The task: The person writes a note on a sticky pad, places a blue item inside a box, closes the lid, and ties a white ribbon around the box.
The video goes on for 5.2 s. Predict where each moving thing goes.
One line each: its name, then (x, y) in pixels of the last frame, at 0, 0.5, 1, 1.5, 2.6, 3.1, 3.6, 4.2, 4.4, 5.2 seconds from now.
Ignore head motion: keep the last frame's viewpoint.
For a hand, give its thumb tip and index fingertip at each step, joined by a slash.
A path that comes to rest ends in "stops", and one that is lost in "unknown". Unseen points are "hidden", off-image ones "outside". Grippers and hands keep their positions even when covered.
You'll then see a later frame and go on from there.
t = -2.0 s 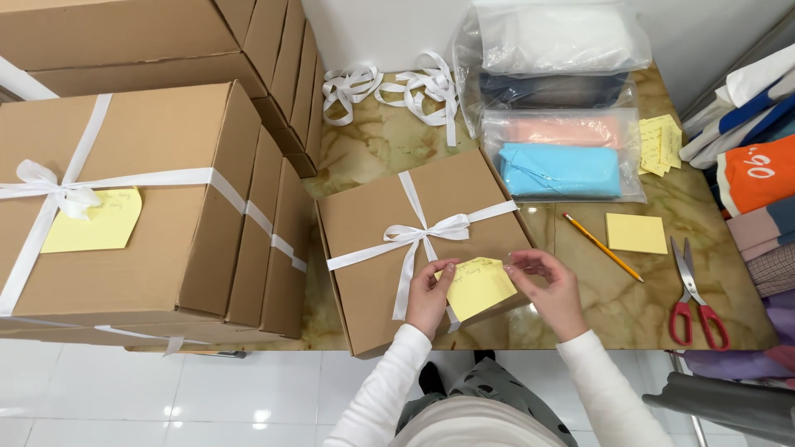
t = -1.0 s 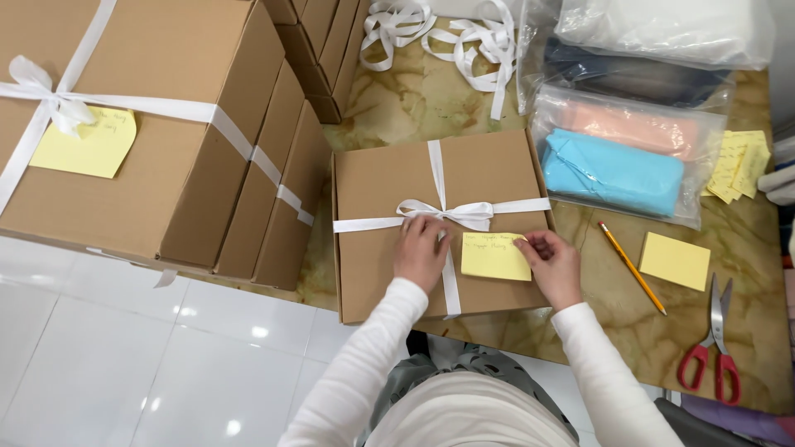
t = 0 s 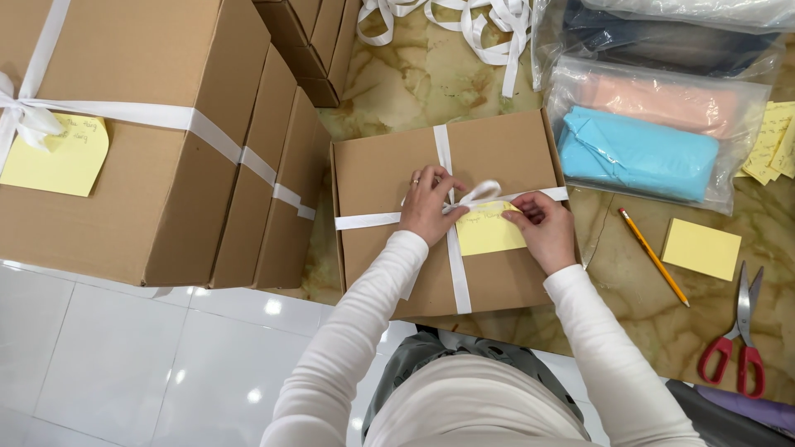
yellow sticky note with handwriting: (489, 230) (493, 233) (495, 232) (493, 233) (484, 228) (481, 229) (481, 229) (481, 229) (483, 226) (461, 185)
cardboard box tied with white ribbon: (451, 211) (451, 211) (451, 211) (451, 211) (451, 211) (451, 211) (451, 211) (438, 218) (440, 223) (312, 179)
left hand: (464, 212)/(460, 192) (467, 235)/(461, 221) (472, 234)/(461, 214) (471, 237)/(461, 215) (466, 233)/(456, 206) (462, 233)/(450, 208) (463, 266)/(448, 235) (322, 285)/(334, 277) (335, 293)/(334, 281) (121, 343)/(106, 260)
right hand: (508, 213)/(515, 205) (508, 217)/(516, 208) (510, 214)/(517, 206) (506, 216)/(514, 205) (511, 199)/(538, 174) (514, 199)/(533, 168) (518, 243)/(535, 212) (557, 240)/(550, 242) (572, 243)/(562, 235) (616, 247)/(595, 216)

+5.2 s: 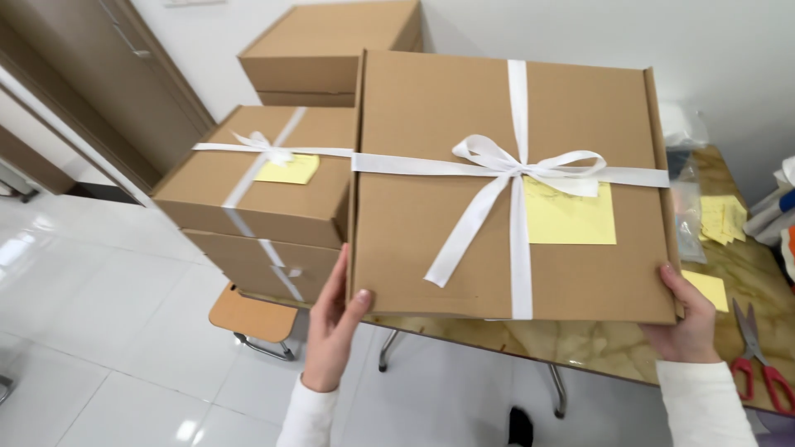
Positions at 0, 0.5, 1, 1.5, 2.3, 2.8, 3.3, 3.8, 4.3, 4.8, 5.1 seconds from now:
yellow sticky note with handwriting: (570, 211) (366, 132) (306, 98) (317, 134) (306, 124) (291, 120) stops
cardboard box tied with white ribbon: (512, 186) (327, 126) (284, 99) (299, 141) (293, 131) (275, 112) stops
left hand: (364, 293)/(347, 248) (150, 218)/(166, 193) (105, 140)/(132, 132) (163, 158)/(201, 168) (171, 166)/(204, 158) (194, 185)/(226, 175) (116, 216)/(119, 189) (379, 334)/(385, 317) (475, 386)/(476, 365) (511, 315)/(511, 298) (532, 267)/(532, 257)
right hand: (668, 270)/(646, 257) (487, 194)/(470, 179) (409, 171)/(396, 143) (401, 186)/(399, 171) (395, 198)/(415, 172) (429, 214)/(441, 197) (445, 253)/(443, 223) outside/(575, 400) outside outside/(728, 432) outside/(738, 369)

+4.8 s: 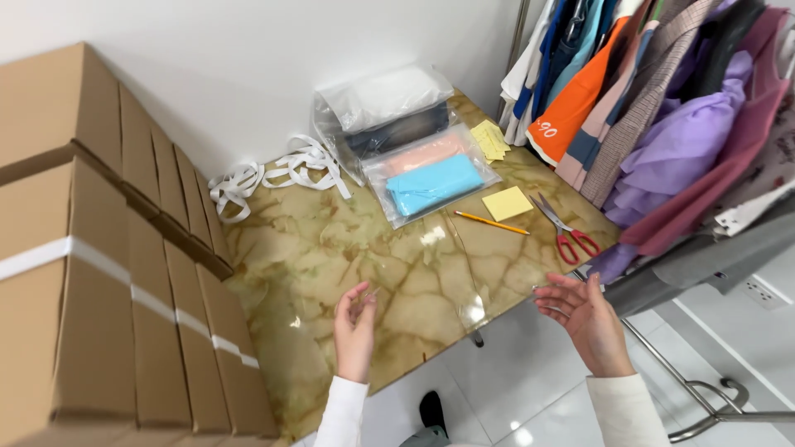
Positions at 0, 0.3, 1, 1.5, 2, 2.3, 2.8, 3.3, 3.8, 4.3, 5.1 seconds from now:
plain cardboard box with hinged lid: (50, 112) (50, 112) (50, 112) (50, 112) (50, 112) (50, 112) (50, 112) (55, 141) (66, 136) (9, 90) (116, 135)
left hand: (371, 302)/(363, 287) (366, 248)/(363, 239) (290, 230)/(287, 223) (100, 371)/(93, 351) outside outside outside outside outside outside outside
right hand: (598, 275)/(549, 279) (569, 220)/(534, 228) (428, 117)/(411, 138) (232, 143)/(218, 174) (29, 208)/(22, 226) outside (32, 84)/(43, 79) (163, 92)/(209, 98) (142, 98)/(177, 122) (85, 42)/(119, 68) (256, 126)/(255, 136)

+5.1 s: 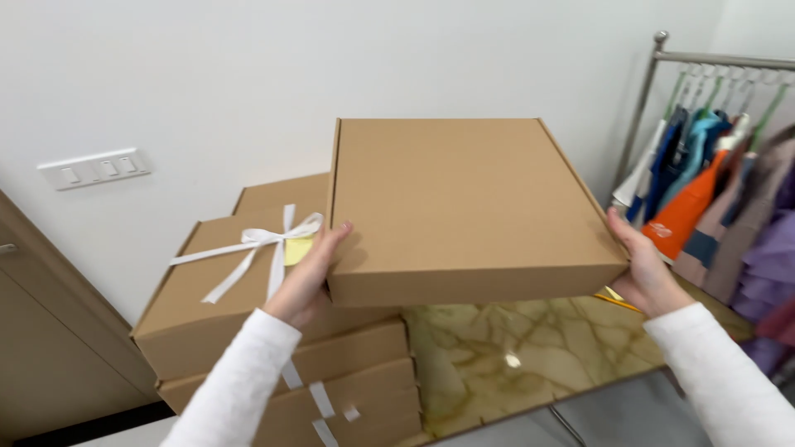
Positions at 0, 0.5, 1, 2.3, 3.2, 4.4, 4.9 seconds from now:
plain cardboard box with hinged lid: (462, 205) (667, 315) (636, 368) (537, 350) (564, 353) (508, 320) (497, 317)
left hand: (348, 228)/(341, 221) (551, 366)/(506, 327) (536, 411)/(515, 391) (486, 421)/(466, 439) (539, 414)/(525, 426) (425, 300)/(414, 288) (519, 327)/(501, 304)
right hand: (614, 212)/(582, 219) outside (790, 383)/(754, 367) (633, 346)/(619, 343) (621, 340)/(609, 337) (601, 328)/(594, 319) (618, 333)/(607, 327)

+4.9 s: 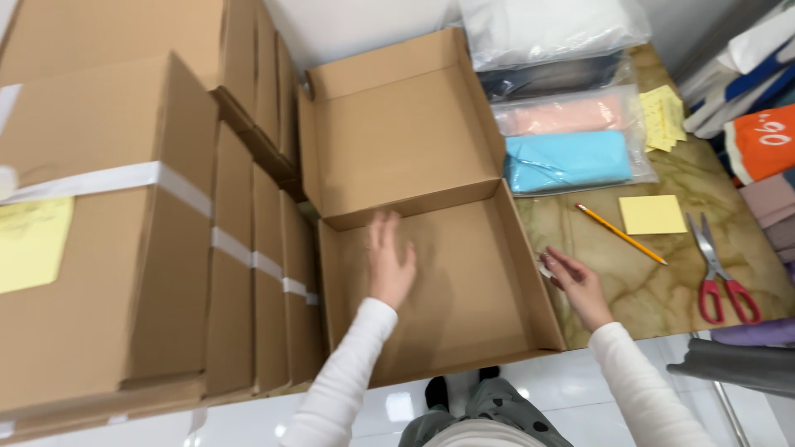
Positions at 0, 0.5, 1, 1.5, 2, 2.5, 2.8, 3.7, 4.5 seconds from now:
blue cloth in clear plastic bag: (568, 161) (568, 161) (582, 132) (606, 135) (582, 162) (576, 171) (582, 165) (584, 164) (435, 297)
left hand: (408, 244)/(394, 213) (576, 235)/(574, 221) (552, 204)/(544, 196) (530, 171)/(506, 174) (506, 167)/(486, 170) (497, 164)/(490, 173) (509, 155)/(502, 163) (479, 169)/(478, 173) (345, 277)/(347, 283)
right hand: (551, 262)/(547, 248) (652, 159)/(649, 163) (635, 127)/(634, 131) (678, 101)/(666, 101) (657, 143)/(645, 146) (644, 139)/(648, 141) (646, 135)/(657, 133) (680, 112)/(686, 113) (509, 255)/(520, 256)

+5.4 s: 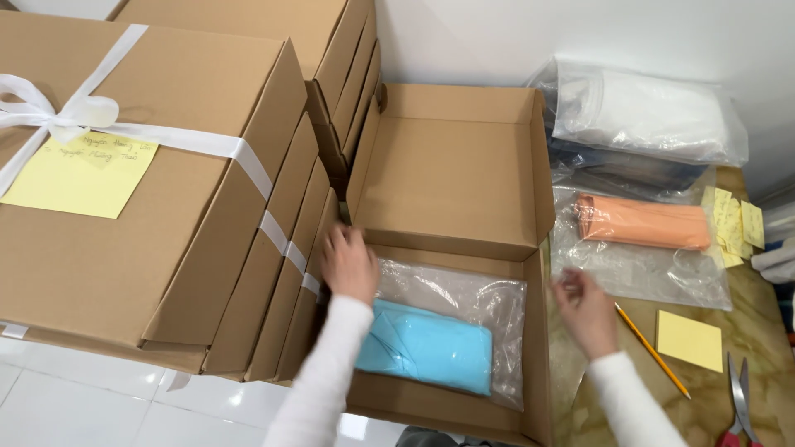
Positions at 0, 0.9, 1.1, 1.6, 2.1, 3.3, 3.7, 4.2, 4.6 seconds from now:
plain cardboard box with hinged lid: (445, 261) (461, 246) (460, 255) (461, 303) (445, 319) (433, 331) (431, 324) (459, 325) (465, 264)
left hand: (366, 251)/(358, 234) (377, 185)/(360, 174) (368, 207)/(361, 195) (305, 285)/(342, 273) (310, 348)/(327, 342) (313, 378)/(293, 373) (293, 381)/(303, 380) (252, 356)/(276, 323) (312, 278)/(297, 249)
right hand: (554, 283)/(565, 273) (567, 212)/(574, 198) (578, 238)/(580, 228) (568, 297)/(566, 293) (612, 383)/(587, 359) (542, 423)/(562, 432) (562, 411)/(548, 404) (680, 390)/(654, 367) (648, 281)/(654, 262)

